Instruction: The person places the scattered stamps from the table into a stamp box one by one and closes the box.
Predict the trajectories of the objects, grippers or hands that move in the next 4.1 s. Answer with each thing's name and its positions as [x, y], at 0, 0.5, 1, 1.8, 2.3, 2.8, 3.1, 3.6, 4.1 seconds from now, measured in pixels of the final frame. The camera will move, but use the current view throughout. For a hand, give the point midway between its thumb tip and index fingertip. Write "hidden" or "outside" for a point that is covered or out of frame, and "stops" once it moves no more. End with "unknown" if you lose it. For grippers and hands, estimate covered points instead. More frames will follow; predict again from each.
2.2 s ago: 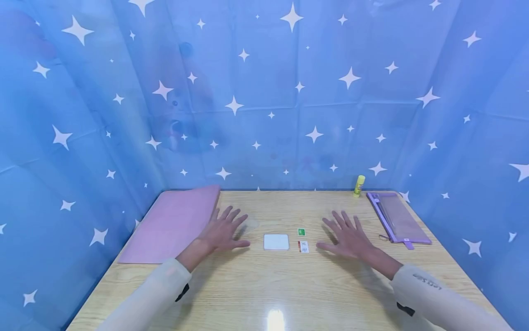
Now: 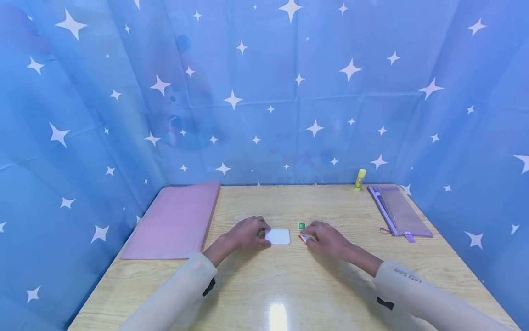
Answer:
white and red stamp: [303, 238] [304, 237] [305, 238] [304, 239] [295, 234] [282, 232] [276, 234] [273, 235] [271, 235]
right hand: [311, 238] [310, 239] [311, 239] [310, 240] [303, 231] [289, 229] [285, 231] [281, 236] [280, 235]

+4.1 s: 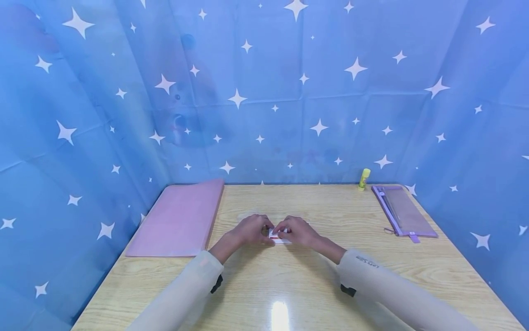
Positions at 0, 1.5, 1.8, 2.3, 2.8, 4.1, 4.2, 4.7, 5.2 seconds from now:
right hand: [284, 235] [284, 232] [290, 229] [305, 222] [314, 223] [311, 229] stops

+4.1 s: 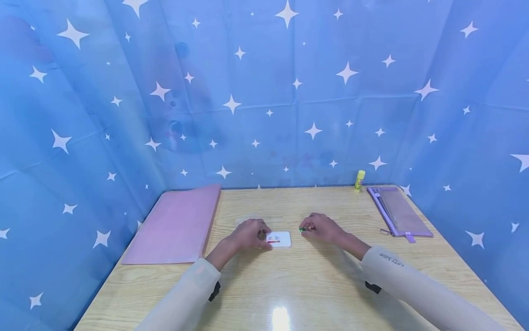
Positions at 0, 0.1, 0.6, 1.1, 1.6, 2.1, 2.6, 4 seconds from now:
small green stamp: [303, 229] [303, 229] [303, 231] [304, 230] [301, 230] [301, 231] [293, 232] [285, 238]
right hand: [308, 232] [308, 231] [308, 233] [307, 234] [306, 232] [305, 232] [299, 232] [293, 239]

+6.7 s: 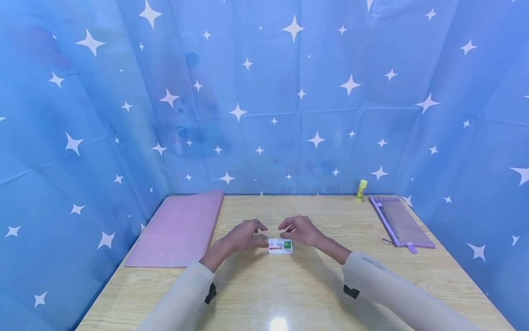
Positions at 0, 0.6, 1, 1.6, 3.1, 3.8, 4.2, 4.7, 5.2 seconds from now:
clear plastic box lid: [250, 229] [250, 229] [250, 229] [250, 231] [269, 231] [278, 245] stops
left hand: [274, 238] [252, 233] [249, 234] [252, 237] [271, 233] [277, 245] stops
right hand: [287, 234] [271, 229] [267, 227] [262, 233] [282, 233] [289, 244] [290, 247] stops

